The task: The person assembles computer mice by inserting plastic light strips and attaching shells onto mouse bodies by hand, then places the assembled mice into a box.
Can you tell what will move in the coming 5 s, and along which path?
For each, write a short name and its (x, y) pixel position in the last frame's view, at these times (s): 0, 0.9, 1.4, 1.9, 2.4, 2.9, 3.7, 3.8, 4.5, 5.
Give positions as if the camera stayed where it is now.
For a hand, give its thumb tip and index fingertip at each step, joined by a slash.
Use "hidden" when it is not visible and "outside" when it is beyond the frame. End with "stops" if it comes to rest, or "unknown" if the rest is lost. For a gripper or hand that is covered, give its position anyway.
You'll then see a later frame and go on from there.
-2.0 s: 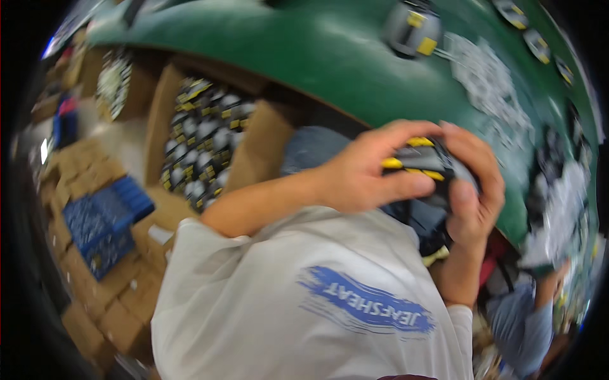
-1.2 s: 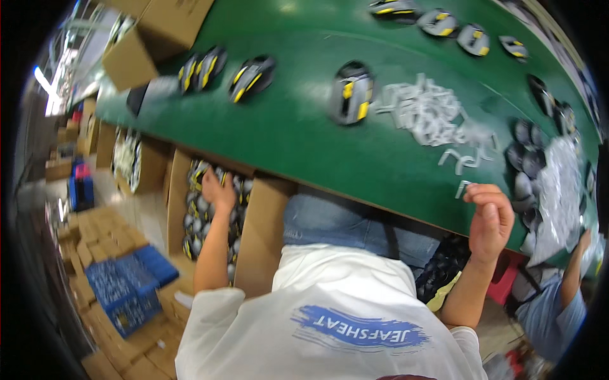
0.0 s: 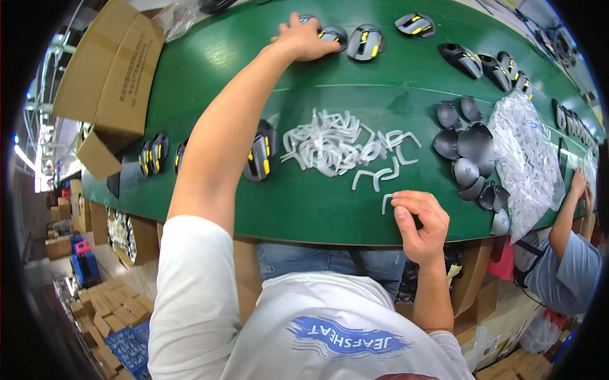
gray and yellow mouse: (306, 23) (170, 276) (187, 262) hidden hidden hidden hidden hidden hidden hidden
gray and yellow mouse: (331, 39) (182, 273) (205, 265) hidden hidden hidden hidden hidden hidden hidden
gray and yellow mouse: (365, 43) (365, 43) (365, 43) (365, 43) (333, 15) (382, 11) (280, 38) (276, 42) (207, 58) (185, 276)
gray and yellow mouse: (415, 25) (415, 25) (415, 25) (415, 25) (415, 25) (407, 29) (301, 57) (295, 60) (201, 82) (199, 278)
gray and yellow mouse body: (461, 60) (461, 60) (461, 60) (461, 60) (461, 60) (447, 40) (327, 55) (323, 58) (312, 76) (312, 76)
left hand: (333, 48)/(308, 27) (189, 276)/(174, 273) (195, 261)/(168, 251) (216, 147)/(205, 118) (339, 22)/(331, 0) (404, 39)/(380, 18) (307, 60)/(292, 42) (302, 64)/(287, 44) (205, 78)/(194, 63) (206, 287)/(190, 277)
right hand: (394, 208)/(394, 203) (429, 186)/(421, 179) (424, 186)/(419, 179) (390, 210)/(390, 205) (385, 219)/(389, 213) (381, 221)/(385, 214) (387, 207)/(388, 202) (386, 204)/(387, 199) (402, 200)/(398, 195) (416, 188)/(410, 182)

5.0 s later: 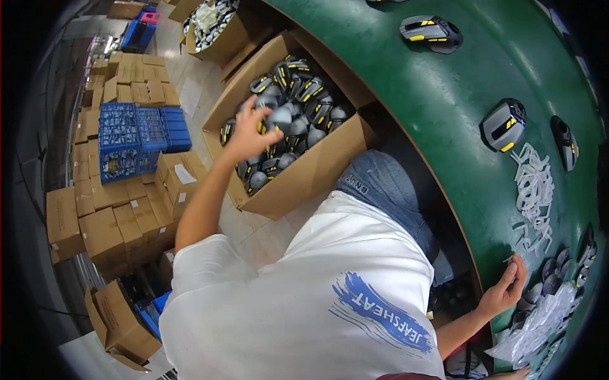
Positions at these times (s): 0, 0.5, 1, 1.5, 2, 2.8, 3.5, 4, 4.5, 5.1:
gray and yellow mouse: (265, 104) (283, 109) hidden hidden hidden hidden hidden hidden hidden hidden
gray and yellow mouse: (279, 120) (296, 126) hidden hidden hidden hidden hidden hidden hidden hidden
gray and yellow mouse body: (564, 142) (564, 142) (564, 142) (568, 128) (474, 229) (483, 227) (485, 231) (485, 232) (486, 232) (486, 227)
translucent plastic light strip: (513, 256) (513, 256) (513, 256) (513, 256) (510, 248) (493, 256) (496, 238) hidden hidden hidden
left hand: (277, 134)/(268, 110) (299, 137)/(280, 102) (364, 68)/(356, 27) (558, 127)/(574, 111) (454, 234)/(473, 251) (461, 221)/(509, 220) (464, 217)/(522, 223) (465, 217)/(525, 221) (466, 221)/(525, 215) (466, 217)/(521, 219)
right hand: (514, 265)/(514, 257) (511, 263)/(512, 256) (499, 261)/(503, 258) (505, 250)/(519, 251) (493, 252)/(513, 248) (478, 265)/(505, 252) (483, 251)/(502, 235) (474, 266)/(495, 239) (486, 268)/(488, 243) (485, 265)/(488, 239)

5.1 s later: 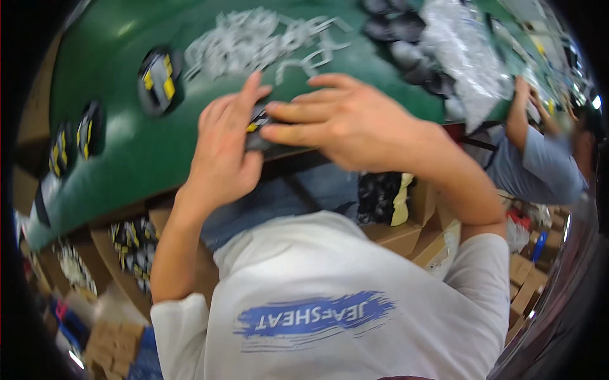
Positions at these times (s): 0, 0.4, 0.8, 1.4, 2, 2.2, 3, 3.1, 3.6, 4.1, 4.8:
gray and yellow mouse body: (259, 126) (254, 118) (254, 116) (260, 129) (265, 130) (266, 130) (265, 126) (256, 142) (238, 129) (269, 153) (248, 162)
dark gray mouse shell: hidden (438, 77) (441, 77) (322, 97) (288, 118) (290, 118) (292, 116) (290, 116) (279, 113) (310, 136) (294, 156)
left hand: (247, 146)/(262, 72) (244, 144)/(237, 76) (253, 141)/(239, 74) (259, 150)/(261, 92) (260, 151)/(260, 80) (259, 150)/(258, 80) (266, 146)/(242, 80) (263, 144)/(234, 81) (241, 141)/(237, 95) (265, 152)/(258, 127) (260, 214)/(237, 98)
right hand: (320, 133)/(279, 125) (418, 78)/(434, 50) (422, 93)/(443, 51) (323, 134)/(312, 69) (294, 140)/(265, 102) (295, 140)/(266, 105) unknown

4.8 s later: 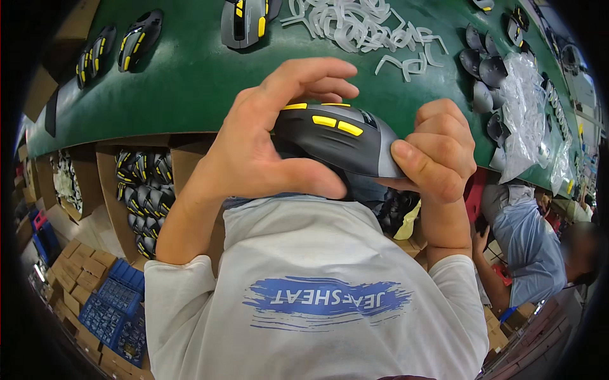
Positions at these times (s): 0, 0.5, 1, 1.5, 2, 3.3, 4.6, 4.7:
gray and yellow mouse body: (341, 138) (327, 121) (323, 162) (295, 149) (326, 151) hidden hidden hidden
dark gray mouse shell: (388, 150) (371, 113) (364, 157) (340, 135) (351, 124) hidden hidden hidden
left hand: (348, 196)/(345, 70) (343, 154)/(343, 129) (342, 199)/(286, 90) (315, 201)/(272, 149) (340, 211)/(336, 206) (129, 107)/(95, 92) outside outside
right hand: (368, 153)/(388, 145) (375, 131)/(375, 107) (347, 203)/(351, 142) (323, 179)/(315, 98) (368, 127)/(372, 90) (424, 99)/(426, 86) (389, 83)/(399, 63) (390, 84)/(400, 64)

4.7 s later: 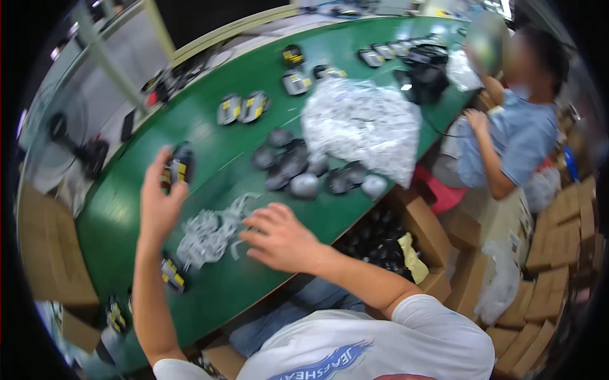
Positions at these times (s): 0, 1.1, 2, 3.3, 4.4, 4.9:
gray and yellow mouse body: (178, 167) (214, 289) (161, 302) stops
left hand: (179, 186)/(168, 152) (229, 296)/(201, 272) (179, 303)/(150, 295) (211, 314)/(173, 303) (262, 352)/(263, 342) (288, 357)/(292, 345)
right hand: (253, 250)/(245, 236) (259, 240)/(251, 228) (263, 237)/(252, 226) (125, 173)/(121, 151) (303, 317)/(299, 313) (320, 350)/(319, 349)

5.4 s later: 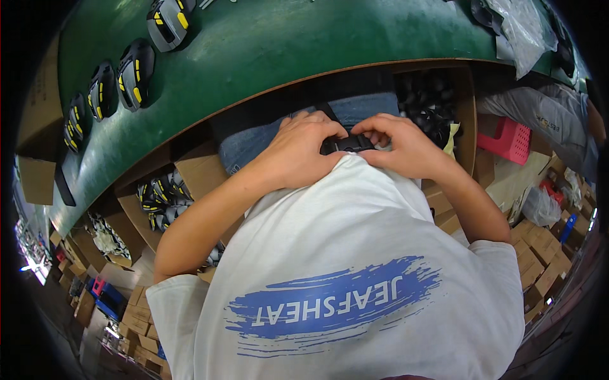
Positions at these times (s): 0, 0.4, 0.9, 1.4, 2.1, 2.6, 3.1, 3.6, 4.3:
left hand: (340, 161)/(337, 138) (341, 160)/(339, 140) (193, 160)/(205, 154) (233, 218)/(242, 224) (217, 236)/(225, 235) (188, 223)/(195, 214) (191, 258)/(196, 243) (92, 96)/outside unknown
right hand: (363, 157)/(361, 134) (366, 158)/(367, 135) (430, 130)/(416, 136) (419, 239)/(413, 228) (483, 349)/(478, 333) outside/(507, 375) unknown

